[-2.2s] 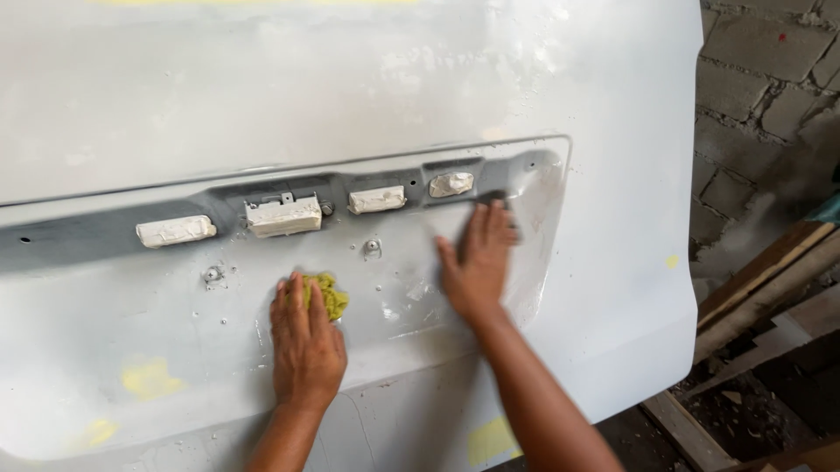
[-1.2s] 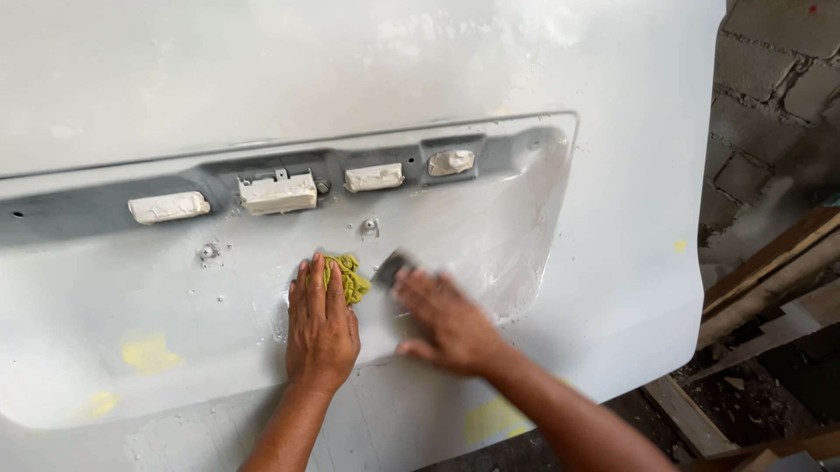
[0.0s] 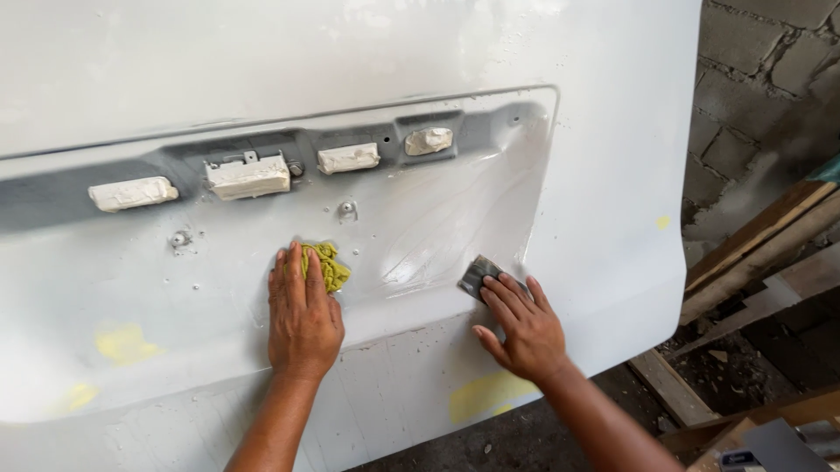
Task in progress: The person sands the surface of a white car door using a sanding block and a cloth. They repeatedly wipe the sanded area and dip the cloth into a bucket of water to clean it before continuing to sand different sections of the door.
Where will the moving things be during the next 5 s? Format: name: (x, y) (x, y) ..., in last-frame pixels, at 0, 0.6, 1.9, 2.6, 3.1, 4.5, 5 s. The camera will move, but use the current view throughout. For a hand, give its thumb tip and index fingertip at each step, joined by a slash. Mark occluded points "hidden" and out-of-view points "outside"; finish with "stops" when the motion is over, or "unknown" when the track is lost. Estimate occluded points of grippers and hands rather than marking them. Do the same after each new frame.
dark gray sanding block: (488, 282) (536, 209) (492, 173) (506, 158) (495, 165) (492, 167) (528, 159)
yellow and gray cloth: (320, 267) (323, 270) (332, 269) (289, 302) (350, 271) (349, 268) (475, 256)
left hand: (328, 298)/(309, 252) (325, 296)/(308, 251) (371, 279)/(316, 258) (306, 321)/(288, 287) (365, 287)/(348, 250) (362, 288)/(344, 250) (462, 269)/(485, 238)
right hand: (463, 335)/(477, 288) (522, 277)/(531, 215) (475, 244)/(491, 184) (492, 215)/(499, 169) (480, 227)/(491, 173) (487, 246)/(496, 172) (532, 210)/(533, 168)

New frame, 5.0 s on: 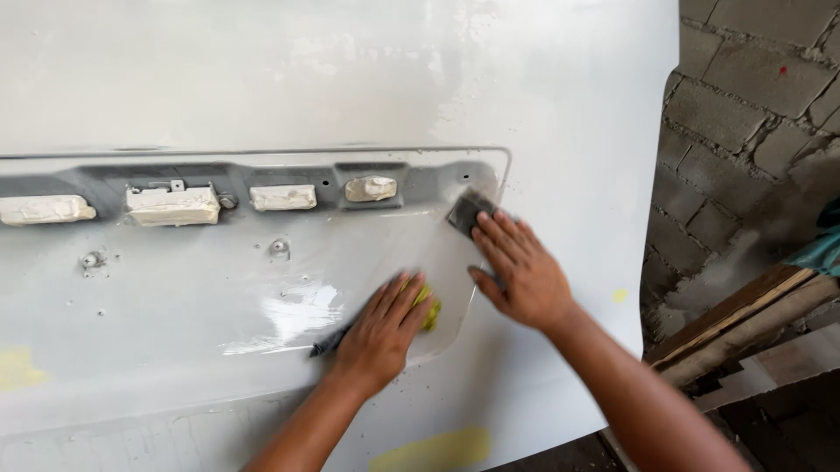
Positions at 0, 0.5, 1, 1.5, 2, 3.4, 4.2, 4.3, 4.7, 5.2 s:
dark gray sanding block: (475, 218) (502, 238) (441, 164) (403, 169) (403, 167) (395, 167) (359, 181) (356, 176) (170, 175) (433, 131)
yellow and gray cloth: (415, 309) (482, 171) (374, 273) (345, 273) (319, 273) (219, 285) stops
left hand: (400, 322)/(428, 292) (485, 183)/(504, 153) (379, 279)/(384, 257) (353, 277)/(354, 253) (329, 279)/(328, 253) (238, 288)/(229, 260) (227, 289)/(215, 263) stops
right hand: (475, 269)/(479, 227) (475, 277)/(497, 236) (422, 212)/(443, 156) (395, 195)/(388, 167) (389, 180)/(374, 160) (387, 184)/(375, 154) (352, 201)/(334, 174) (357, 188)/(342, 163) (174, 188)/(152, 161) (425, 125)/(428, 98)

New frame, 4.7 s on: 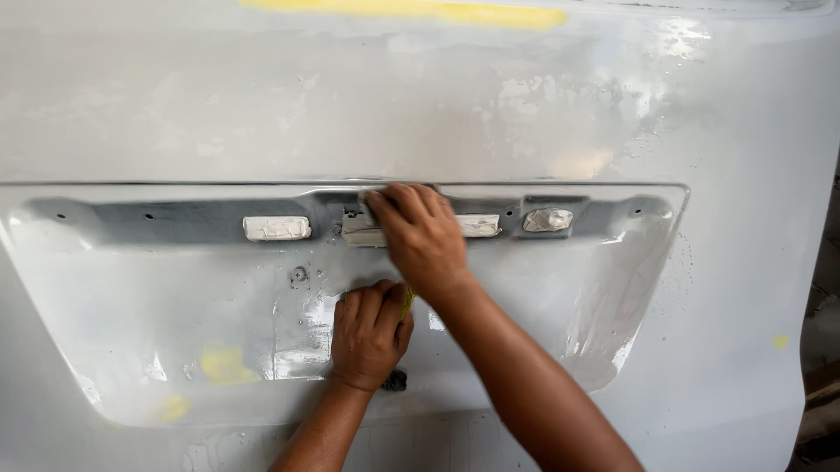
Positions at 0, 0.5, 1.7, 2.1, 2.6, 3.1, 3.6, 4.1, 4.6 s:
dark gray sanding block: (387, 202) (630, 167) (622, 77) (620, 110) (654, 60) (641, 54) (588, 40) (523, 36) (541, 24)
yellow and gray cloth: (399, 305) (400, 304) (448, 286) (347, 155) (410, 106) (361, 101) (326, 102) (287, 97) (290, 94)
left hand: (406, 307)/(402, 285) (406, 307)/(403, 283) (458, 288)/(452, 262) (358, 140)/(330, 130) (410, 131)/(394, 73) (362, 123)/(332, 59) (321, 120)/(295, 54) (289, 121)/(259, 53) (289, 120)/(263, 57)
right hand: (388, 214)/(376, 190) (621, 161)/(628, 136) (559, 93)/(623, 55) (572, 141)/(609, 87) (603, 92)/(648, 36) (594, 82)/(630, 29) (552, 64)/(584, 15) (492, 60)/(514, 12) (508, 43)/outside

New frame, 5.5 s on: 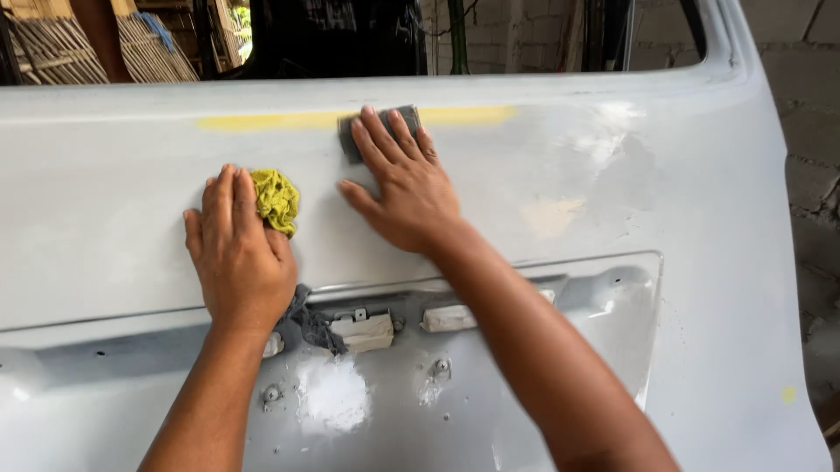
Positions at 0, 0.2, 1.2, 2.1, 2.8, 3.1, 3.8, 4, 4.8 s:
dark gray sanding block: (379, 132) (565, 119) (410, 126) (366, 121) (510, 118) (376, 129) (599, 206) (597, 212) (526, 372)
yellow and gray cloth: (272, 205) (274, 204) (273, 208) (275, 204) (278, 205) (280, 200) (568, 121) (519, 166) (493, 416)
left hand: (268, 229)/(235, 171) (270, 226)/(240, 168) (272, 231)/(238, 176) (272, 228)/(242, 172) (277, 229)/(247, 172) (304, 224)/(243, 168) (576, 144)/(593, 111) (508, 196)/(535, 151) (526, 459)/(524, 420)
right hand: (341, 186)/(357, 120) (514, 125)/(546, 92) (390, 164)/(395, 110) (332, 160)/(354, 99) (493, 135)/(501, 95) (357, 175)/(366, 115) (562, 237)/(577, 192) (577, 246)/(590, 201) (548, 379)/(538, 366)

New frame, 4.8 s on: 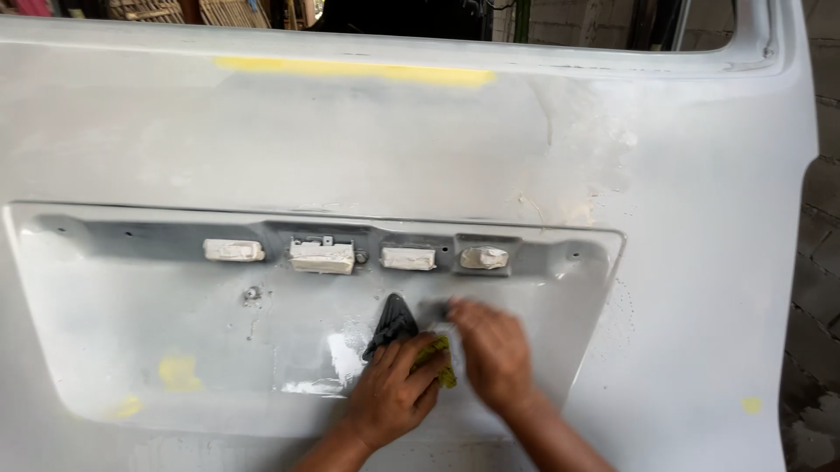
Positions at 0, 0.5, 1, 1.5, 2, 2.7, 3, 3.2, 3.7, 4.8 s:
dark gray sanding block: (444, 312) (414, 337) (378, 327) (268, 216) (283, 173) (182, 67) (290, 75) (174, 65) (214, 63) (344, 86)
yellow and gray cloth: (417, 349) (403, 373) (400, 375) (455, 191) (364, 101) (379, 91) (386, 90) (386, 90) (391, 91) (399, 98)
left hand: (436, 389)/(443, 357) (402, 368)/(409, 340) (367, 339)/(369, 330) (268, 238)/(264, 228) (329, 232)/(304, 176) (267, 111)/(228, 60) (340, 140)/(310, 75) (259, 103)/(205, 54) (284, 103)/(235, 54) (378, 143)/(359, 85)
right hand: (462, 322)/(455, 309) (416, 373)/(412, 349) (397, 403)/(403, 356) (460, 201)/(472, 167) (358, 129)/(353, 106) (373, 118)/(372, 90) (380, 113)/(381, 89) (382, 116)/(382, 90) (388, 118)/(388, 94) (395, 125)/(396, 100)

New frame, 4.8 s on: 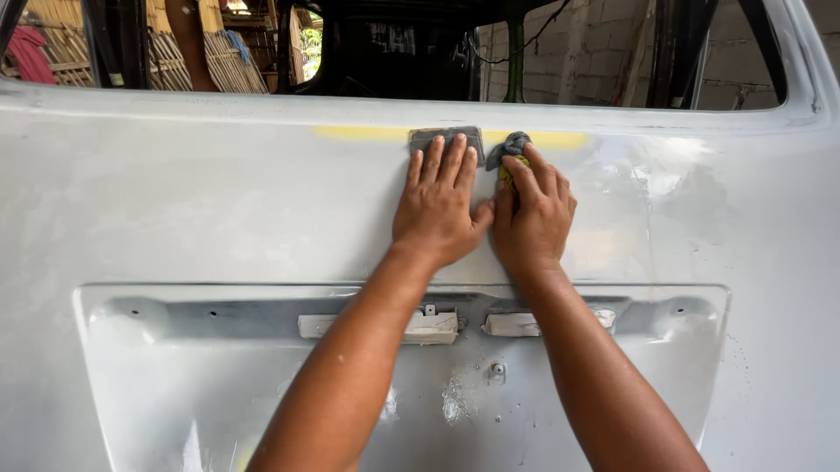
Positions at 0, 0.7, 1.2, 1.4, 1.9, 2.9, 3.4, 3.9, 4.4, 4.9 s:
dark gray sanding block: (446, 147) (289, 132) (340, 140) (398, 136) (440, 133) (487, 142) (254, 145) (222, 189) (243, 193) (252, 215)
yellow and gray cloth: (512, 159) (541, 168) (574, 168) (581, 169) (595, 174) (594, 177) (578, 173) (254, 141) (518, 141) (606, 200)
left hand: (482, 202)/(459, 146) (345, 175)/(306, 128) (392, 189)/(357, 138) (455, 181)/(413, 130) (496, 176)/(455, 124) (532, 190)/(504, 138) (306, 178)/(268, 139) (282, 228)/(247, 188) (306, 245)/(267, 195) (328, 262)/(273, 211)
right hand: (507, 185)/(509, 161) (533, 195)/(536, 168) (566, 192)/(572, 164) (574, 192)/(581, 165) (588, 199)/(592, 173) (585, 201)/(593, 173) (566, 189)/(581, 159) (264, 175)/(251, 136) (515, 150)/(515, 132) (602, 219)/(609, 196)

